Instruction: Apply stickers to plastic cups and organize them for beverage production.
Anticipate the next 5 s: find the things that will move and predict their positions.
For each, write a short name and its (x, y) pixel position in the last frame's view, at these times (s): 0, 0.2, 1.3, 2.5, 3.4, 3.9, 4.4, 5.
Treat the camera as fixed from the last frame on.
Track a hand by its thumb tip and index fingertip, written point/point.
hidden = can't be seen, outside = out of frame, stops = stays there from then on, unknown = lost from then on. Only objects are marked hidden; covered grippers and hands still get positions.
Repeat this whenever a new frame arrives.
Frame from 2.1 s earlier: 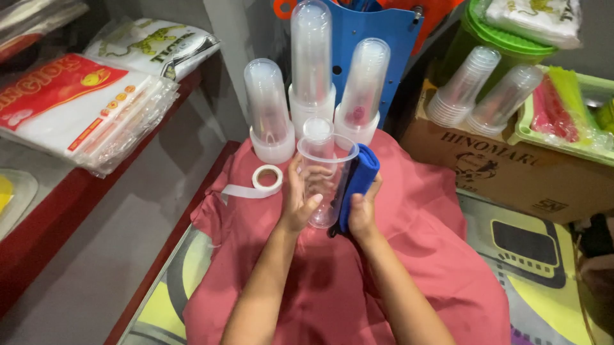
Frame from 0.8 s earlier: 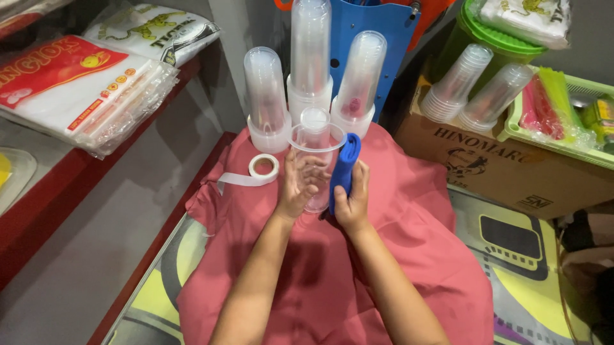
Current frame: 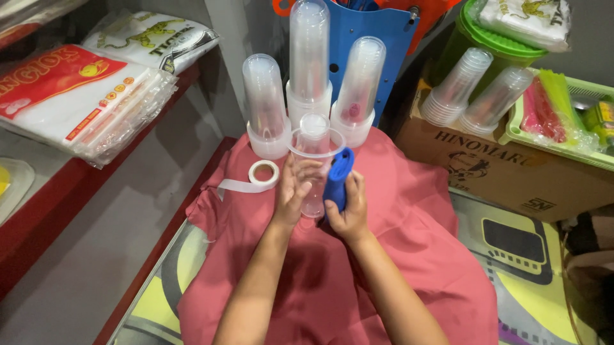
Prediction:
clear plastic cup: (315, 172) (319, 177) (308, 186) (323, 198) (315, 193) (318, 192) (316, 194) (321, 196)
folded blue cloth: (337, 182) (351, 179) (338, 194) (348, 195) (343, 191) (351, 196) stops
left hand: (308, 183)/(296, 147) (311, 192)/(301, 153) (291, 196)/(295, 170) (333, 235)/(318, 176) (314, 215)/(299, 166) (303, 204)/(309, 169) (301, 211)/(314, 171) (304, 214)/(318, 182)
right hand: (327, 203)/(349, 170) (342, 190)/(360, 164) (327, 220)/(347, 186) (349, 207)/(353, 178) (345, 208)/(349, 178) (346, 221)/(364, 185) (347, 217)/(355, 182) (354, 209)/(358, 178)

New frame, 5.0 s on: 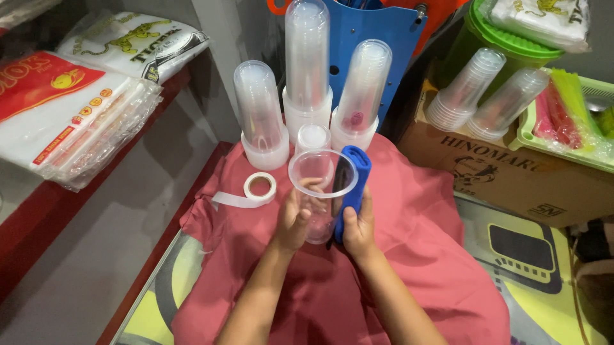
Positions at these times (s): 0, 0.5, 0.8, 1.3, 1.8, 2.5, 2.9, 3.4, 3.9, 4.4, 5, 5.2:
clear plastic cup: (320, 195) (310, 189) (311, 191) (330, 198) (322, 196) (319, 204) (329, 206) (326, 202) (323, 209) (326, 207) (330, 186) (313, 201)
folded blue cloth: (351, 190) (340, 189) (339, 191) (350, 195) (347, 197) (342, 200) (362, 199) (351, 214) (336, 211) (326, 212) (331, 189) (311, 203)
left hand: (303, 213)/(317, 179) (299, 214)/(305, 173) (303, 216)/(301, 175) (313, 216)/(316, 182) (304, 205)/(303, 182) (334, 247)/(303, 190) (337, 238)/(315, 198) (331, 223)/(305, 191) (328, 234)/(301, 190) (321, 230)/(313, 190) (273, 215)/(256, 170) (255, 197)/(265, 176)
right hand: (354, 207)/(358, 175) (334, 208)/(343, 174) (336, 207)/(344, 174) (354, 205)/(362, 184) (348, 211)/(352, 188) (344, 219)/(355, 193) (366, 215)/(376, 195) (375, 236)/(352, 208) (366, 239)/(333, 206) (376, 230)/(340, 206) (348, 214)/(357, 179) (330, 251)/(339, 195)

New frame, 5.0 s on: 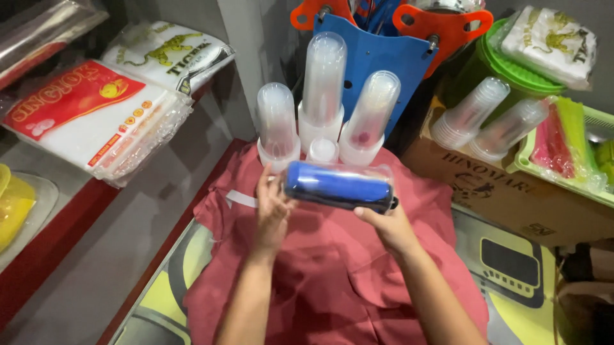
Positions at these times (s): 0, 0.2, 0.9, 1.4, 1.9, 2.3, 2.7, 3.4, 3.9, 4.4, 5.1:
clear plastic cup: (339, 186) (321, 199) (302, 210) (318, 205) (317, 207) (319, 208) (322, 207) (327, 210) (326, 207) (323, 210) (323, 220)
folded blue cloth: (339, 188) (318, 201) (293, 211) (317, 206) (307, 207) (317, 206) (311, 204) (321, 210) (315, 206) (311, 209) (321, 217)
left hand: (282, 211)/(268, 164) (265, 190)/(276, 171) (249, 189)/(282, 174) (295, 202)/(315, 178) (305, 205)/(300, 182) (315, 217)/(312, 188) (321, 208)/(314, 190) (324, 219)/(329, 193) (303, 213)/(314, 190) (316, 218)/(320, 189) (324, 230)/(324, 194)
right hand: (354, 214)/(366, 181) (333, 248)/(347, 195) (325, 253)/(306, 230) (348, 237)/(336, 199) (319, 250)/(325, 221) (337, 237)/(333, 214) (325, 248)/(328, 215) (332, 256)/(340, 221) (331, 247)/(329, 227) (338, 250)/(328, 229) (338, 257)/(325, 215)

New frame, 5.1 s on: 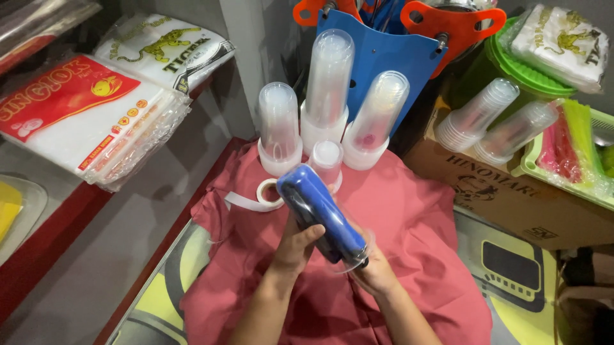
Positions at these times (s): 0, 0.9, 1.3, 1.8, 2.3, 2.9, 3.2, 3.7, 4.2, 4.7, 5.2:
clear plastic cup: (323, 216) (301, 213) (308, 214) (289, 210) (319, 213) (318, 221) (320, 215) (324, 215) (320, 219) (318, 213) (322, 212)
folded blue cloth: (321, 213) (323, 233) (338, 243) (359, 249) (414, 224) (317, 200) (315, 192) (325, 194) (351, 199) (320, 198) (336, 196)
left hand: (325, 225)/(324, 190) (324, 225)/(290, 191) (327, 229)/(289, 187) (314, 223)/(270, 189) (341, 236)/(308, 193) (348, 234)/(329, 198) (342, 229)/(327, 191) (346, 224)/(322, 188) (349, 228)/(311, 182) (338, 225)/(316, 195) (331, 218)/(327, 203)
right hand: (339, 253)/(326, 211) (352, 254)/(333, 221) (361, 246)/(330, 226) (374, 255)/(350, 218) (431, 240)/(415, 196) (312, 221)/(314, 190) (325, 199)/(296, 176) (326, 200)/(311, 189) (297, 187)/(301, 174) (316, 211)/(301, 191) (336, 219)/(322, 194)

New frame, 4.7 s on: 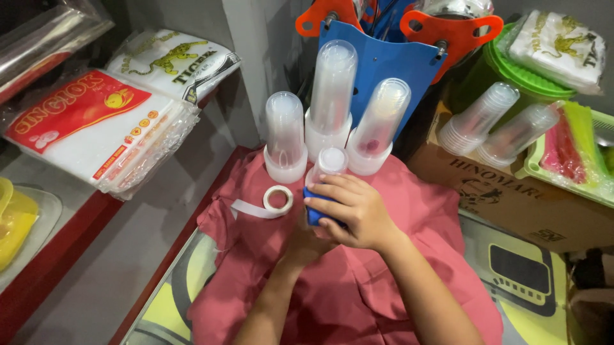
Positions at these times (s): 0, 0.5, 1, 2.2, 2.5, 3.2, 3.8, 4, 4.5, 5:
clear plastic cup: (321, 222) (326, 221) hidden (329, 229) (324, 228) (324, 228) (327, 230) stops
folded blue cloth: (324, 208) (339, 205) (354, 217) (357, 221) (355, 233) (352, 232) (353, 222) (353, 224) (354, 227) (359, 230)
left hand: (342, 234)/(319, 205) (335, 227)/(331, 212) (328, 223)/(330, 217) (340, 251)/(315, 206) (333, 247)/(314, 203) (326, 241)/(313, 205) (323, 241)/(313, 206) (317, 241)/(314, 211) (331, 251)/(321, 211) (322, 243)/(322, 211)
right hand: (320, 221)/(305, 202) (340, 228)/(326, 204) (310, 214)/(312, 198) (357, 239)/(366, 203) (352, 258)/(364, 218) (354, 258)/(365, 223) (359, 242)/(357, 205) (359, 244)/(358, 204) (364, 246)/(357, 204) (369, 249)/(368, 206)

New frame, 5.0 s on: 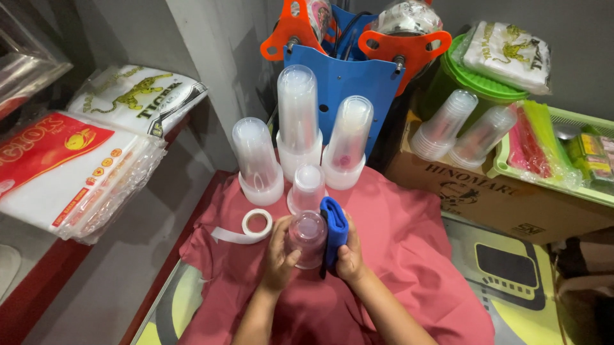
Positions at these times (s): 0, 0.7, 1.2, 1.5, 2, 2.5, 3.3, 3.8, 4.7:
left hand: (299, 249)/(298, 218) (313, 255)/(297, 222) (319, 264)/(296, 223) (319, 263)/(295, 222) (307, 254)/(291, 216) (315, 261)/(299, 219) (310, 255)/(292, 215) (315, 260)/(292, 224) (311, 261)/(288, 216)
right hand: (344, 249)/(340, 208) (342, 249)/(343, 220) (341, 244)/(338, 217) (341, 242)/(337, 218) (340, 245)/(345, 217) (340, 242)/(343, 221) (340, 237)/(339, 213) (334, 238)/(335, 213) (339, 237)/(341, 209)

